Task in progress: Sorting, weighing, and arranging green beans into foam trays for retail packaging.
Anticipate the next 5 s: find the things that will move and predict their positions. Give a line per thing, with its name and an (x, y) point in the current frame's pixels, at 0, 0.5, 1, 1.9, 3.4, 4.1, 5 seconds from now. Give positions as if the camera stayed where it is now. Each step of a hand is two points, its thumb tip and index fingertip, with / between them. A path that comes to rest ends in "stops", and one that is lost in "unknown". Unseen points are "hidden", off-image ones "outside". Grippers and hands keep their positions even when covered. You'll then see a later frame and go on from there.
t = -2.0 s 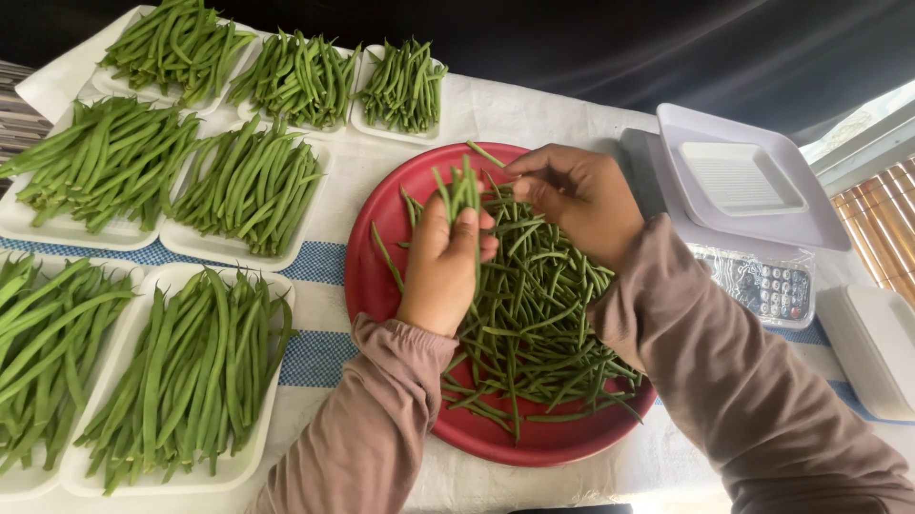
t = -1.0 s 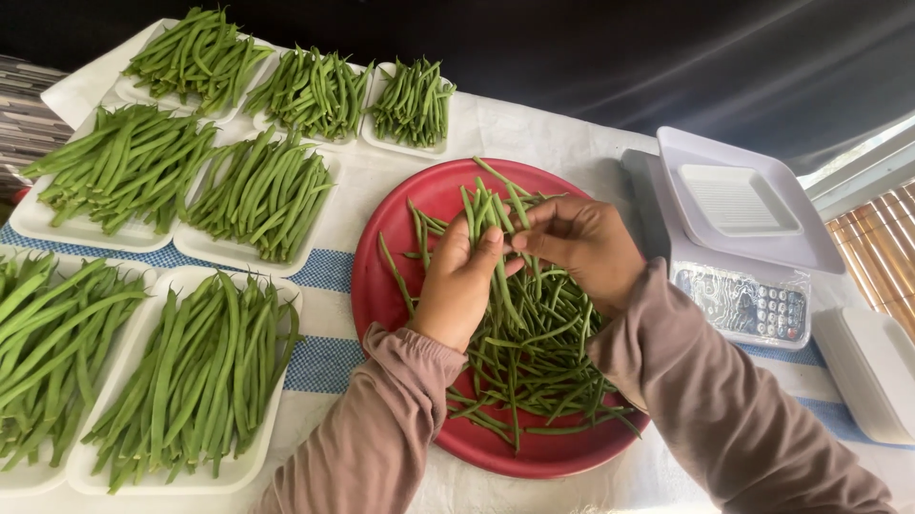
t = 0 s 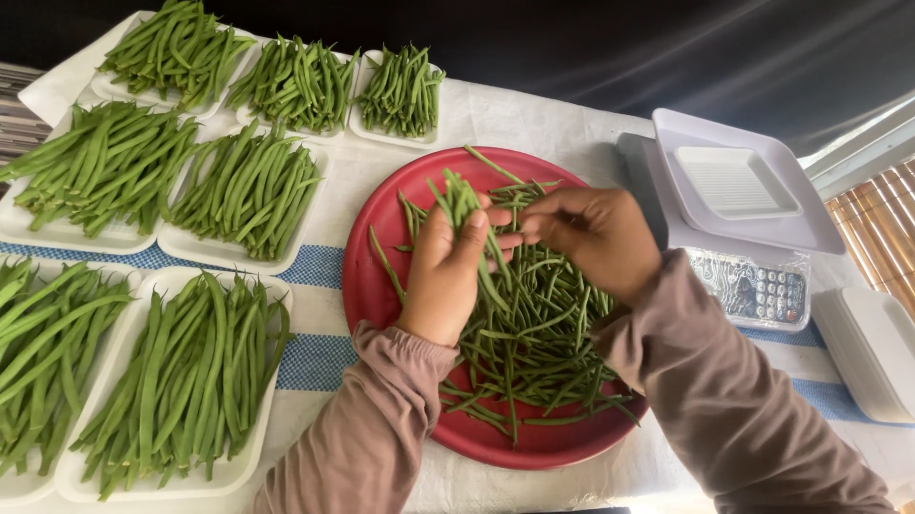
bunch of green beans: (463, 211) (426, 207) (433, 219) (507, 264) (508, 270) (505, 270) (536, 247)
left hand: (480, 213)/(489, 203) (434, 200)/(442, 189) (445, 211)/(450, 200) (511, 244)/(516, 239) (517, 255)/(516, 235) (519, 253)/(515, 237) (554, 253)/(555, 238)
right hand: (520, 227)/(511, 216) (578, 216)/(568, 207) (517, 229)/(516, 236) (692, 292)/(681, 267) (703, 199)/(699, 185) (595, 247)/(595, 238) (606, 264)/(574, 262)

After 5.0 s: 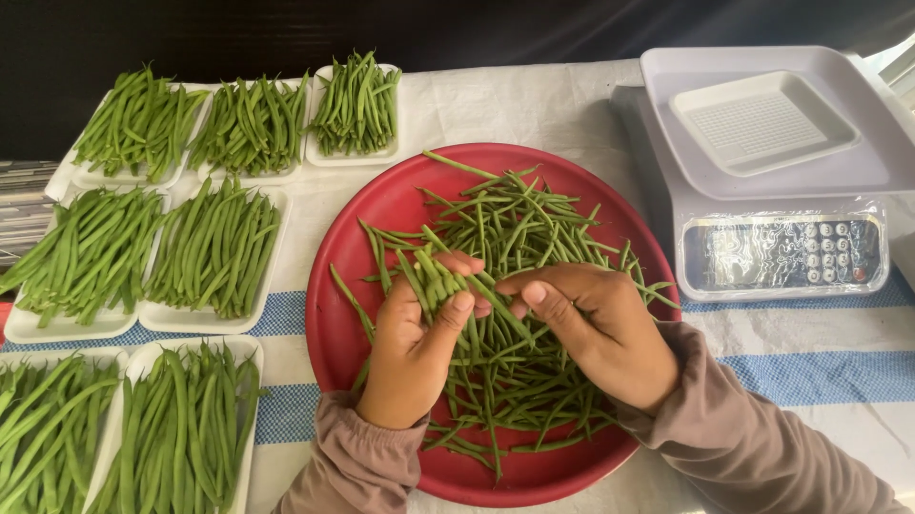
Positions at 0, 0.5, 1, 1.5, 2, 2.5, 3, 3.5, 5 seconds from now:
bunch of green beans: (443, 288) (450, 293) (468, 293) (483, 295) (486, 297) (489, 304) (487, 309) (447, 294) (441, 315)
left hand: (463, 293)/(467, 272) (469, 293)/(471, 270) (492, 307)/(495, 278) (503, 315)/(507, 266) (506, 319)/(512, 276) (512, 329)/(521, 300) (506, 326)/(518, 301) (461, 291)/(473, 275) (457, 324)/(452, 285)
right hand: (518, 301)/(496, 294) (490, 330)/(486, 313) (494, 326)/(499, 316) (505, 306)/(512, 286) (504, 310)/(507, 283) (505, 307)/(502, 310) (526, 296)/(506, 286) (629, 258)/(620, 253) (600, 339)/(569, 332)

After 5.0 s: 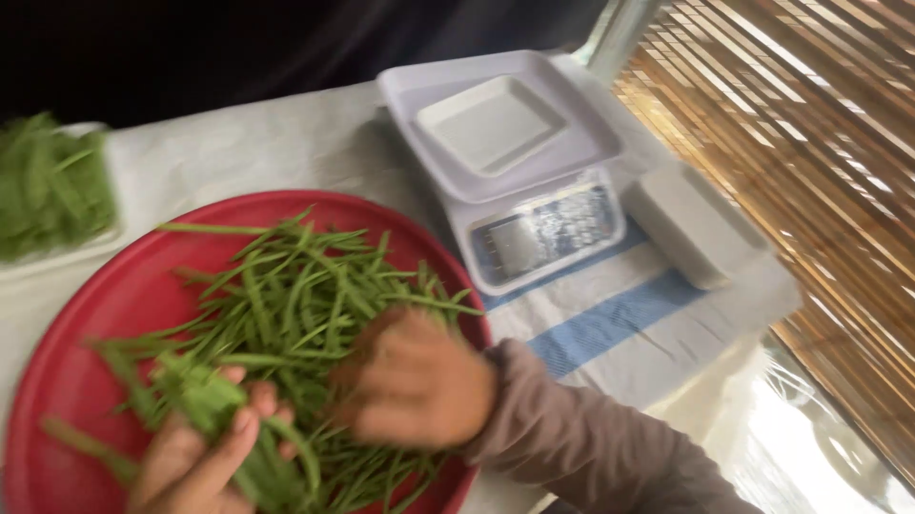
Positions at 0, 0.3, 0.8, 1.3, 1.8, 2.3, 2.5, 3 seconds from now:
bunch of green beans: (229, 421) (230, 403) (219, 407) (223, 405) (240, 407) (260, 408) (283, 410) (254, 440)
left hand: (253, 424)/(236, 379) (252, 404)/(244, 367) (244, 398)/(244, 369) (250, 399)/(256, 360) (264, 402)/(268, 361) (283, 405)/(282, 358) (301, 411)/(300, 366) (303, 440)/(290, 403)
right hand: (362, 418)/(340, 414) (457, 250)/(441, 256) (450, 277)/(440, 281) (412, 278)/(411, 268) (385, 314)/(388, 309) (334, 421)/(331, 422) (320, 423)/(326, 426) (304, 452)/(306, 421)

